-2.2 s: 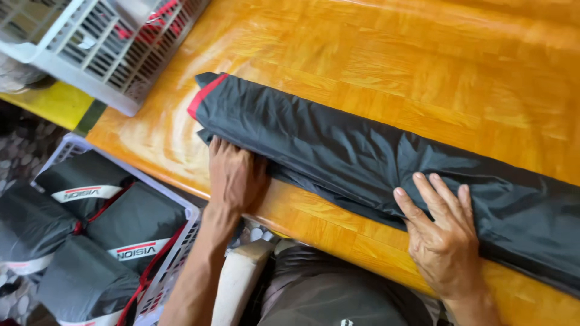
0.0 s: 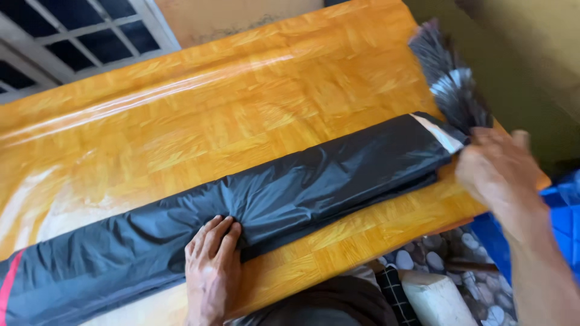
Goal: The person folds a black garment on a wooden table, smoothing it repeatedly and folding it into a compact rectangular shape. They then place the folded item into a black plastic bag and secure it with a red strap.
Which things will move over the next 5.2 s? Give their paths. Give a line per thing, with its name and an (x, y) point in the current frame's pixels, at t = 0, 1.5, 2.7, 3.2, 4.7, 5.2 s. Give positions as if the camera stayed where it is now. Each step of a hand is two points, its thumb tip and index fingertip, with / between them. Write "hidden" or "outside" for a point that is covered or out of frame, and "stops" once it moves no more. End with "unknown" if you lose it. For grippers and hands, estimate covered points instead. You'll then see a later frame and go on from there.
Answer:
black garment with red trim: (227, 214) (239, 218) (250, 213) (241, 216) (205, 234) (209, 227)
left hand: (230, 248)/(238, 228) (260, 222)/(238, 180) (258, 222)/(233, 180) (216, 212)/(193, 187) (145, 240)/(125, 214) (119, 245)/(99, 222)
right hand: (465, 158)/(469, 137) (275, 198)/(280, 153) (289, 184)/(301, 137) (219, 220)/(213, 178) (143, 252)/(141, 212) (142, 261)/(136, 220)

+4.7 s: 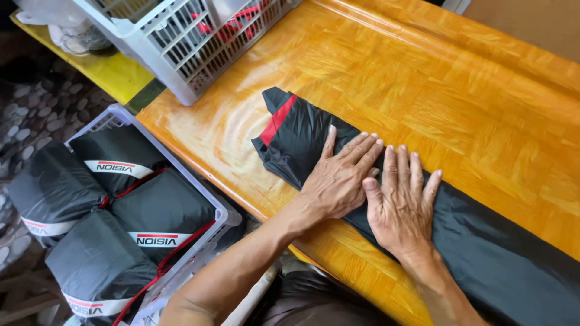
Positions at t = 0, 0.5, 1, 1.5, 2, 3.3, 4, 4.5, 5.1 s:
black garment with red trim: (424, 222) (432, 220) (431, 221) (436, 222) (438, 224) (434, 222) (418, 214) (414, 209) (447, 230)
left hand: (377, 174)/(382, 142) (357, 157)/(355, 125) (357, 157)/(352, 119) (341, 146)/(338, 112) (344, 149)/(314, 97) (328, 130)/(322, 95) (340, 160)/(343, 124) (338, 153)/(326, 110) (352, 158)/(350, 116)
right hand: (367, 180)/(390, 150) (356, 184)/(380, 151) (342, 194)/(369, 151) (340, 196)/(365, 153) (339, 196)/(365, 153) (339, 194)/(372, 151) (316, 177)/(355, 135) (314, 169)/(348, 136) (350, 201)/(378, 154)

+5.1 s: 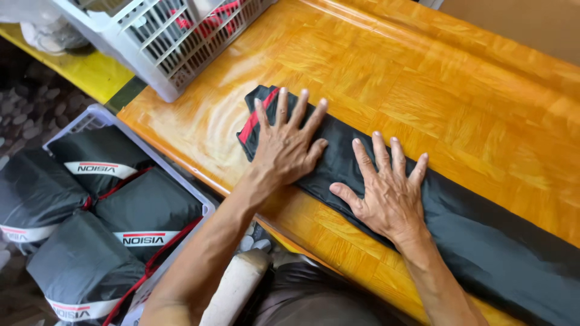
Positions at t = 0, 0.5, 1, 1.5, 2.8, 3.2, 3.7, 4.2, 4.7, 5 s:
black garment with red trim: (424, 208) (450, 222) (438, 220) (461, 231) (452, 218) (465, 219) (470, 213) (469, 207) (442, 196) (418, 193)
left hand: (333, 146)/(330, 106) (379, 191)/(372, 137) (428, 213)/(433, 170) (460, 242)/(459, 187) (462, 272)/(489, 211) outside outside outside outside (578, 322)/outside
right hand: (333, 187)/(358, 141) (375, 204)/(419, 157) (395, 216)/(444, 169) (468, 236)/(511, 203) (561, 280)/outside outside outside outside outside outside

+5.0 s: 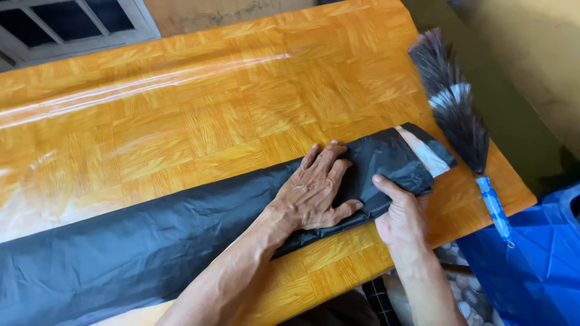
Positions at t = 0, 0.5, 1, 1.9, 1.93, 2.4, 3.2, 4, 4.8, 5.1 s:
black garment with red trim: (204, 225) (162, 248) (154, 251) (176, 238) (174, 237) (165, 249) (171, 243) (173, 237) (165, 238) (159, 241)
left hand: (358, 208)/(349, 168) (328, 158)/(337, 143) (326, 159)/(324, 139) (306, 173)/(307, 162) (304, 178)/(307, 164) (300, 189)/(307, 173) (318, 203)/(316, 173) (318, 204)/(317, 174) (320, 208)/(319, 176) (320, 209)/(319, 176)
right hand: (372, 174)/(396, 160) (359, 200)/(363, 174) (347, 203)/(351, 150) (300, 189)/(300, 159) (299, 190)/(300, 157) (302, 203)/(316, 157) (357, 233)/(369, 200) (365, 226)/(364, 197) (316, 242)/(323, 194) (323, 238)/(329, 186)

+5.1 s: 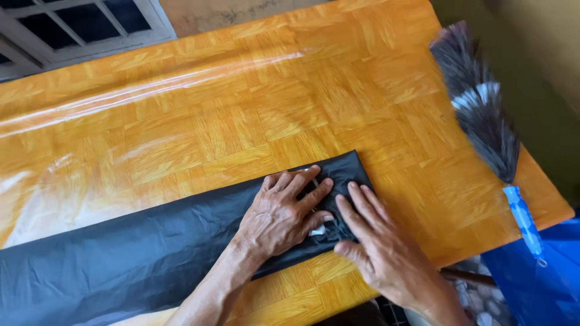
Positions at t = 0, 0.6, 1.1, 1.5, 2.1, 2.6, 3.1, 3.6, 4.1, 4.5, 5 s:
black garment with red trim: (168, 249) (168, 256) (154, 259) (153, 261) (159, 259) (149, 263) (163, 258) (125, 275) (125, 270) (131, 267) (128, 277)
left hand: (331, 216)/(330, 182) (303, 207)/(318, 176) (309, 207)/(323, 179) (306, 203)/(318, 175) (304, 201)/(320, 181) (294, 205)/(307, 178) (292, 217)/(288, 218) (226, 193)/(240, 176) (246, 192)/(247, 179) (232, 190)/(225, 165) (220, 248)/(207, 207)
right hand: (334, 247)/(340, 192) (318, 195)/(324, 159) (319, 196)/(326, 158) (315, 214)/(323, 174) (387, 191)/(384, 173) (336, 222)/(349, 200) (325, 231)/(348, 203) (291, 272)/(254, 227) (263, 251)/(270, 191) (249, 226)/(264, 180) (248, 229)/(263, 179)

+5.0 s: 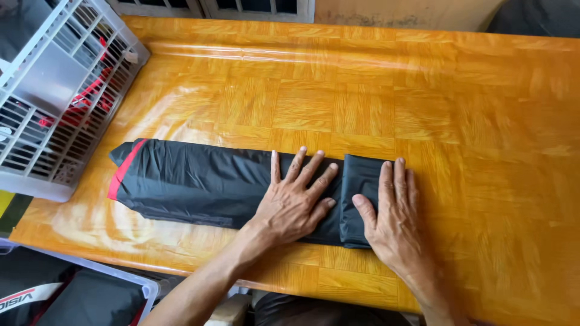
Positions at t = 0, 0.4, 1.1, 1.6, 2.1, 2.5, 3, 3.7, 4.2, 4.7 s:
black garment with red trim: (256, 190) (296, 193) (299, 195) (294, 192) (301, 189) (300, 192) (293, 192) (307, 193) (311, 197) (304, 195)
left hand: (332, 203)/(336, 166) (382, 210)/(389, 176) (396, 217)/(403, 180) (402, 224)/(412, 183) (395, 220)/(404, 181) (397, 223)/(405, 182) (396, 223)/(403, 184) (388, 224)/(380, 173) (382, 227)/(371, 184) (380, 221)/(391, 185)
right hand: (357, 200)/(388, 165) (398, 203)/(425, 169) (447, 201)/(451, 180) (418, 206)/(436, 182) (385, 205)/(423, 172) (391, 211)/(418, 170) (396, 199)/(410, 164) (378, 205)/(377, 176) (375, 205)/(374, 173) (382, 211)/(385, 167)

